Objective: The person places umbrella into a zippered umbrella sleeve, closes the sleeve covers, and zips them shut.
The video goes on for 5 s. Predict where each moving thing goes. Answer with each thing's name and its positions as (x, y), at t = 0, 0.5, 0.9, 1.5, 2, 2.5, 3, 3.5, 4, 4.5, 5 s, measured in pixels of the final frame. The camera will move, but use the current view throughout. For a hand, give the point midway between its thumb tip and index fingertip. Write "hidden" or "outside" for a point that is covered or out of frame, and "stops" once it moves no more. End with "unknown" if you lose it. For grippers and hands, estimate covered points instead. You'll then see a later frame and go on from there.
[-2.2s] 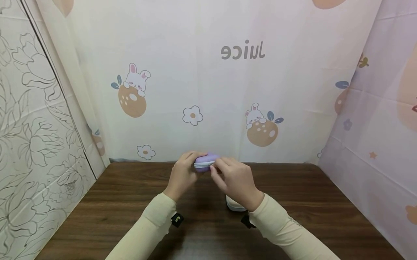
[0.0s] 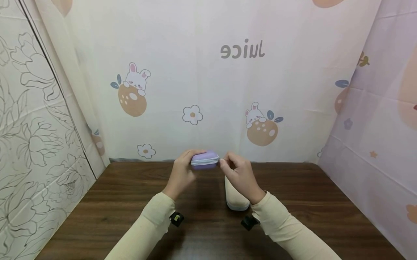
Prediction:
right hand: (229, 165) (229, 165) (228, 160) (225, 160) (227, 165) (231, 163) (233, 161) (225, 161) (206, 166) (204, 162) (203, 163)

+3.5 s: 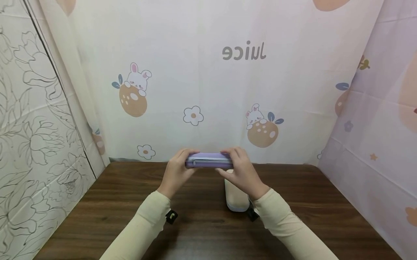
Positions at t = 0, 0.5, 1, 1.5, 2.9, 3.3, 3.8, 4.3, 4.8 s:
right hand: (225, 161) (207, 167) (205, 163) (204, 163) (212, 165) (215, 166) (218, 166) (221, 167) (226, 167)

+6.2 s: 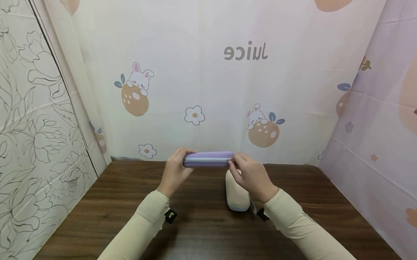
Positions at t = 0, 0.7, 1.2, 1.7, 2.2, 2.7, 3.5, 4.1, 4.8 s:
left hand: (201, 160) (200, 159) (200, 159) (200, 159) (200, 159) (201, 161) (203, 161) (214, 163) (213, 163)
right hand: (238, 166) (242, 166) (243, 164) (244, 164) (244, 162) (236, 160) (234, 163) (229, 166) (221, 167)

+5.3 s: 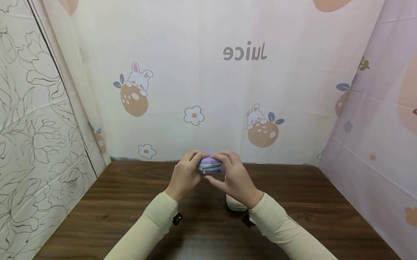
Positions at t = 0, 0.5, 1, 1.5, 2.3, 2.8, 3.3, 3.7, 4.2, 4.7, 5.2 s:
right hand: (216, 168) (212, 173) (214, 172) (216, 171) (221, 169) (226, 169) (229, 169) (231, 166) (230, 165) (238, 159) (238, 154)

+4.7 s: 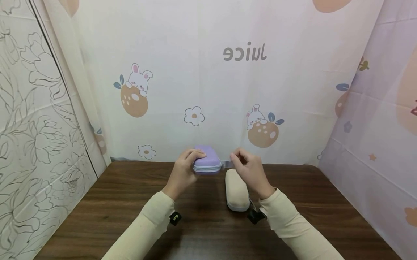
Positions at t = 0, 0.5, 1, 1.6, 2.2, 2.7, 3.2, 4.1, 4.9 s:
purple zippered umbrella case: (207, 160) (208, 160) (212, 161) (212, 160) (209, 163) (204, 171) (197, 183) (198, 188) (198, 189)
left hand: (206, 164) (207, 165) (214, 167) (207, 157) (205, 156) (202, 166) (196, 178) (197, 185) (198, 186)
right hand: (238, 159) (238, 154) (226, 154) (228, 152) (224, 155) (218, 165) (209, 181) (210, 188) (212, 188)

